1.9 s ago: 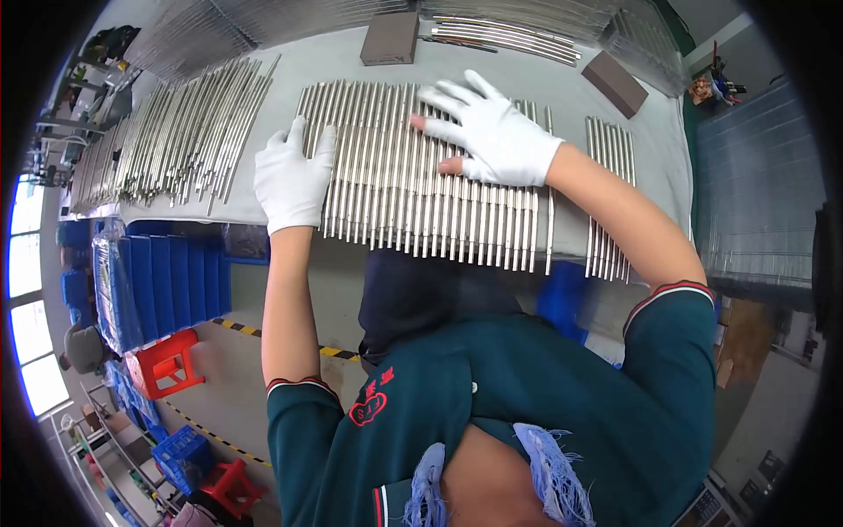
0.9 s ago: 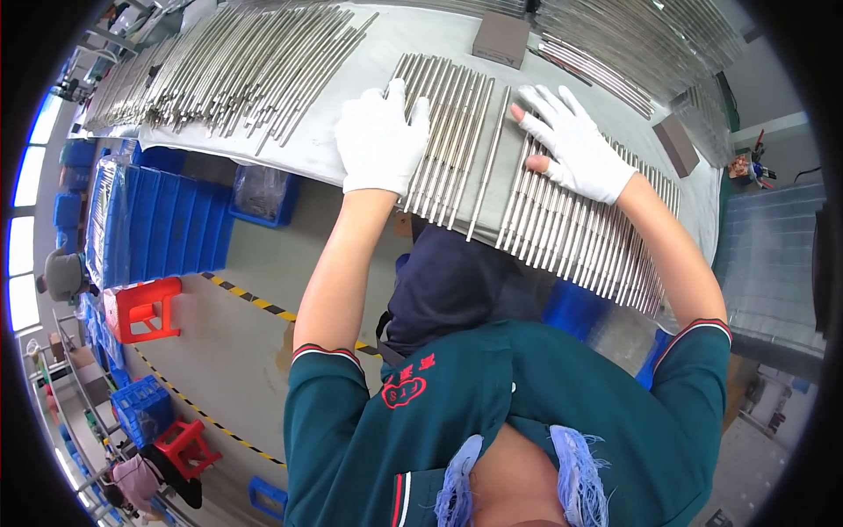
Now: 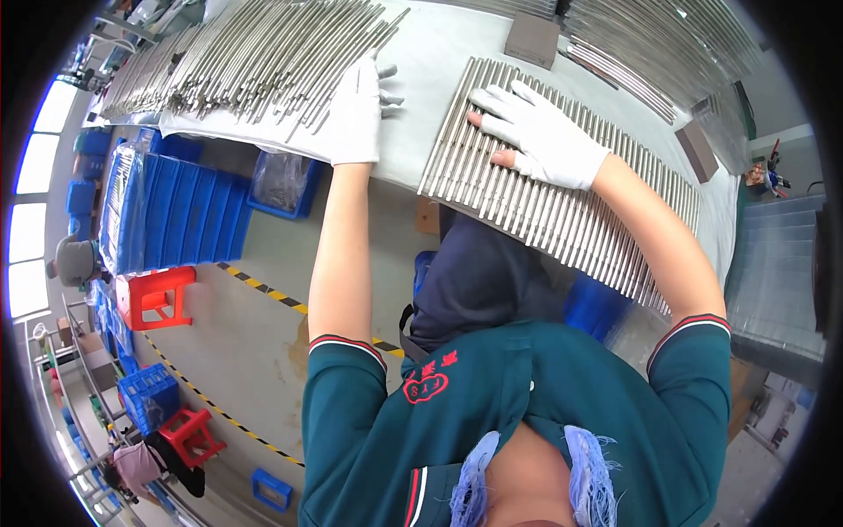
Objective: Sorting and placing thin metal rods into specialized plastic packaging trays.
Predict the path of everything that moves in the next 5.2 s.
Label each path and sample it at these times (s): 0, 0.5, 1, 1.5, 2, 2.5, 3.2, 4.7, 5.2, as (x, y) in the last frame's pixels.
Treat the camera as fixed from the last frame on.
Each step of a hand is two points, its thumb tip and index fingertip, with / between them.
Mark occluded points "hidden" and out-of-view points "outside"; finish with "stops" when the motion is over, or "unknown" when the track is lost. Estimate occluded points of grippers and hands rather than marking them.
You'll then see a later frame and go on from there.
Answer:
bundle of metal rods: (494, 148) (497, 150) (510, 152) (521, 160) (531, 164) (506, 160) (524, 160) stops
row of metal rods: (619, 211) (629, 216) (638, 220) (634, 225) (647, 227) (637, 222) (647, 228) stops
left hand: (368, 63)/(375, 54) (404, 75)/(411, 70) (462, 117)/(455, 103) (498, 140)/(461, 99) (498, 132)/(468, 96) (527, 81)/(526, 76) (494, 45)/(501, 45) (494, 39)/(496, 36) (504, 60)/(501, 53)
right hand: (494, 156)/(476, 110) (610, 201)/(606, 154) (584, 261)/(581, 198) (660, 258)/(672, 212) (627, 256)/(632, 202) (564, 109)/(559, 89) (677, 249)/(692, 194) (539, 246)/(531, 185) (643, 254)/(651, 206)

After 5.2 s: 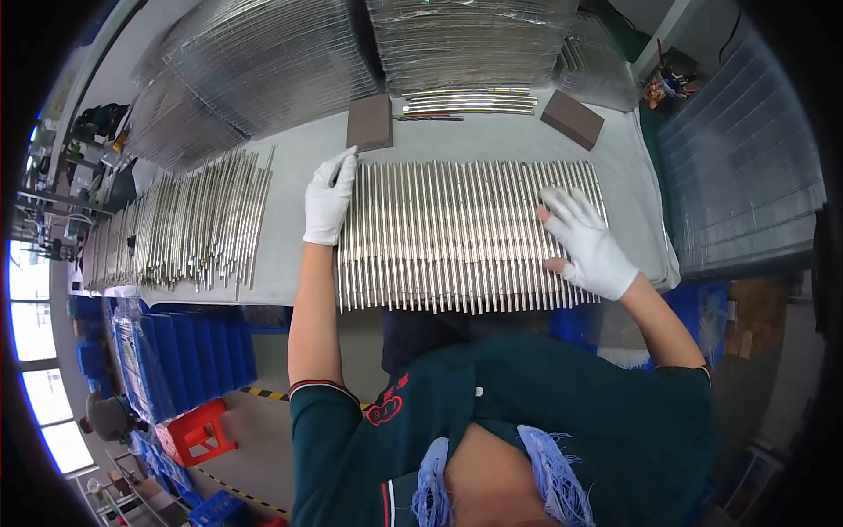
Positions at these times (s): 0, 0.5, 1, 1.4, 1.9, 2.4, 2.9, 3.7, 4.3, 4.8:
bundle of metal rods: (406, 237) (408, 240) (404, 258) (401, 273) (418, 268) (382, 169) (369, 151) (349, 184) (351, 177) (389, 214)
left hand: (352, 161)/(353, 151) (387, 172)/(385, 159) (385, 205)/(386, 190) (332, 304)/(336, 263) (444, 289)/(462, 278) (392, 148)/(386, 119) (396, 149)/(358, 110) (373, 166)/(359, 140) (378, 179)/(357, 153) (409, 226)/(384, 188)
right hand: (541, 267)/(538, 212) (391, 185)/(396, 156) (388, 214)/(401, 180) (482, 316)/(452, 265) (461, 291)/(433, 248) (385, 200)/(382, 179) (382, 219)/(351, 144) (456, 287)/(453, 266) (370, 248)/(345, 209) (410, 265)/(385, 230)

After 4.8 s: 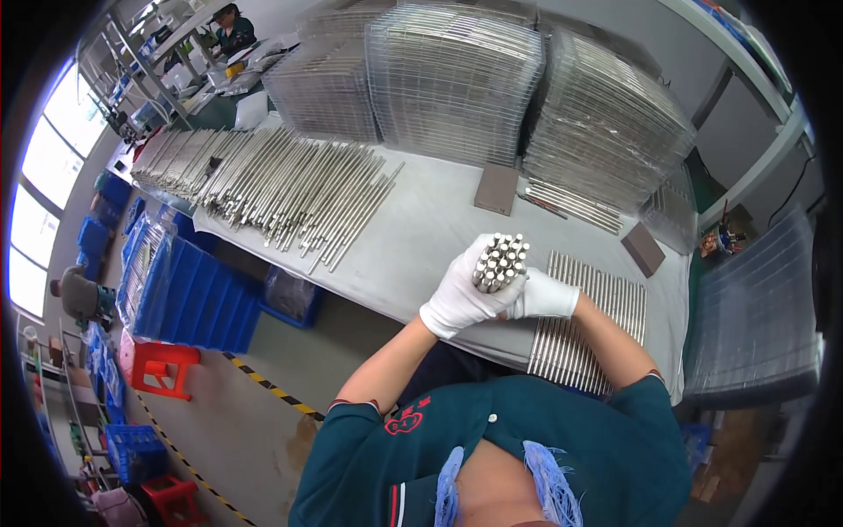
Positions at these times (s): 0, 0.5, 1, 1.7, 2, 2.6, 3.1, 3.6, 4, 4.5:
bundle of metal rods: (501, 267) (504, 292) (509, 238) (497, 271) (498, 266) (534, 348) (491, 251) (491, 242) (440, 234) (454, 245)
left hand: (521, 283)/(514, 246) (524, 303)/(526, 265) (481, 263)/(469, 213) (521, 295)/(516, 257) (522, 291)/(520, 248) (524, 354)/(543, 328) (500, 245)/(424, 170) (512, 248)/(498, 214) (432, 207)/(441, 206) (448, 217)/(454, 217)
right hand: (494, 315)/(481, 278) (501, 289)/(459, 307) (492, 246)/(482, 213) (475, 325)/(459, 279) (546, 290)/(513, 246) (550, 343)/(523, 363) (486, 307)/(481, 275) (471, 285)/(465, 250) (438, 255)/(454, 255) (447, 255)/(488, 264)

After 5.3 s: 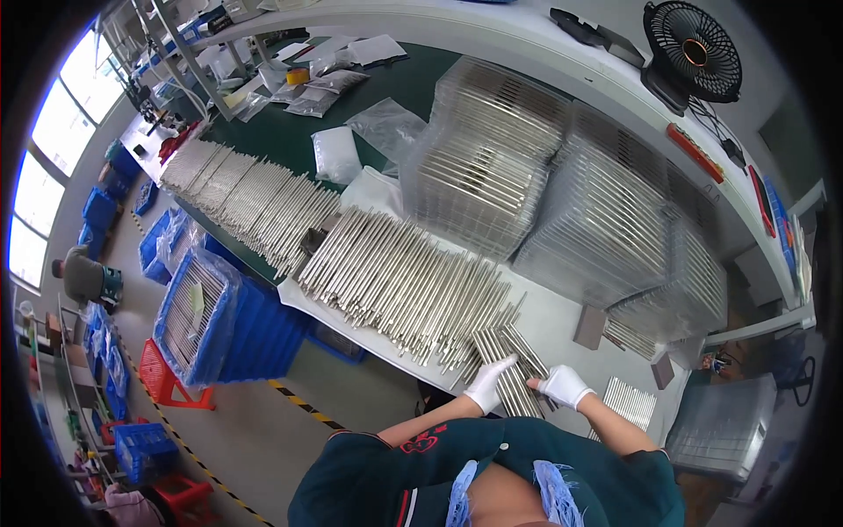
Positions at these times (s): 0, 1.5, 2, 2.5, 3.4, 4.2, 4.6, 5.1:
bundle of metal rods: (514, 372) (352, 402) (342, 407) (435, 353) (520, 387) (513, 368) (508, 367) (508, 364)
row of metal rods: (628, 406) (628, 406) (628, 406) (628, 406) (616, 420) (631, 429) stops
single metal rod: hidden (479, 137) (469, 133) (451, 342) hidden hidden hidden hidden
left hand: (514, 363)/(522, 359) (354, 391)/(360, 396) (343, 395)/(348, 400) (431, 327)/(446, 328) (529, 375)/(528, 369) (511, 350)/(516, 351) (504, 350)/(509, 350) (504, 346)/(510, 347)
right hand: (529, 382)/(548, 392) (497, 146)/(502, 140) (482, 163)/(486, 160) (465, 364)/(456, 344) (620, 420)/(635, 407) (578, 405)/(587, 382) (628, 420)/(644, 400) (748, 461)/(752, 454)

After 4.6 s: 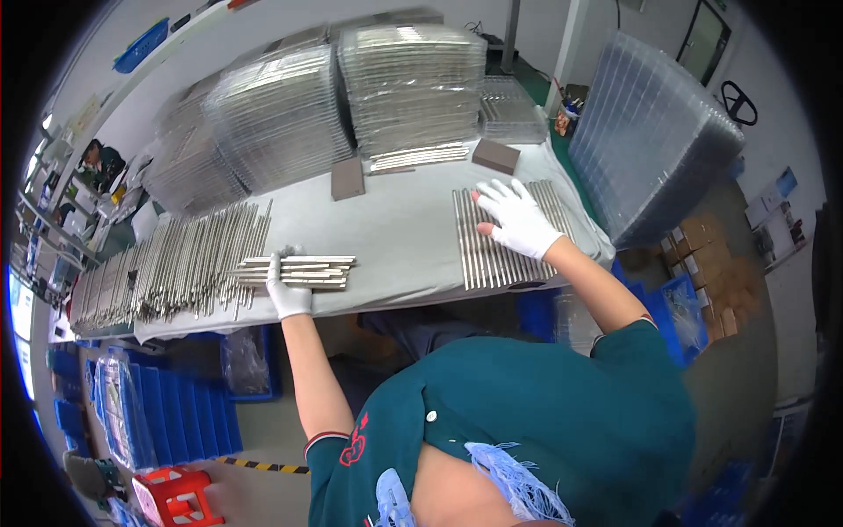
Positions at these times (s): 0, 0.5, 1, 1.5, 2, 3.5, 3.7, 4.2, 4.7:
bundle of metal rods: (296, 271) (295, 269) (292, 270) (307, 279) (306, 300) (305, 298) (310, 293) (308, 289) (311, 271)
clear plastic tray: hidden (686, 157) (688, 114) outside (364, 242) (340, 235) (330, 239) (321, 233) (303, 248)
left hand: (273, 255)/(280, 253) (273, 252)/(280, 250) (273, 252)/(280, 249) (283, 267)/(289, 265) (286, 287)/(288, 283) (284, 282)/(288, 275) (291, 276)/(289, 272) (288, 276)/(291, 273) (297, 255)/(302, 252)
right hand: (483, 222)/(480, 187) (712, 108)/(710, 108) (719, 54)/(724, 68) outside (389, 167)/(383, 157) (367, 258)/(345, 233) (356, 251)/(342, 230) (358, 255)/(351, 229) (330, 283)/(336, 243)

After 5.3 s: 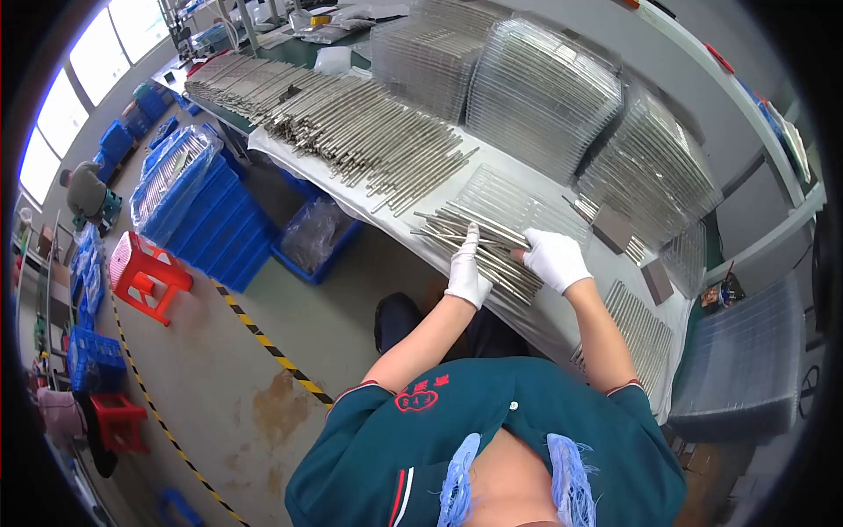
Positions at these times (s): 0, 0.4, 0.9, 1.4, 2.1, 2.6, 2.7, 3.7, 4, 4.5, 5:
small bunch of metal rods: (487, 227) (526, 212) (518, 216) (533, 215) (525, 207) (537, 219) (532, 221) (523, 233) stops
few metal rods: hidden hidden hidden hidden hidden hidden hidden (482, 241) (496, 214) (534, 186) (532, 180)
left hand: (470, 225)/(487, 226) (474, 231)/(483, 239) (474, 232)/(483, 240) (474, 231)/(484, 241) (475, 231)/(484, 243) (474, 230)/(484, 239) (475, 229)/(484, 241) (469, 224)/(480, 225) stops
right hand: (515, 253)/(532, 248) (547, 246)/(560, 252) (543, 247)/(558, 250) (559, 243)/(571, 234) (545, 234)/(554, 246) (563, 238)/(568, 229) (559, 235)/(565, 224) (501, 272)/(517, 267) (528, 238)/(536, 236) (559, 208)/(564, 203) (558, 203)/(560, 195)

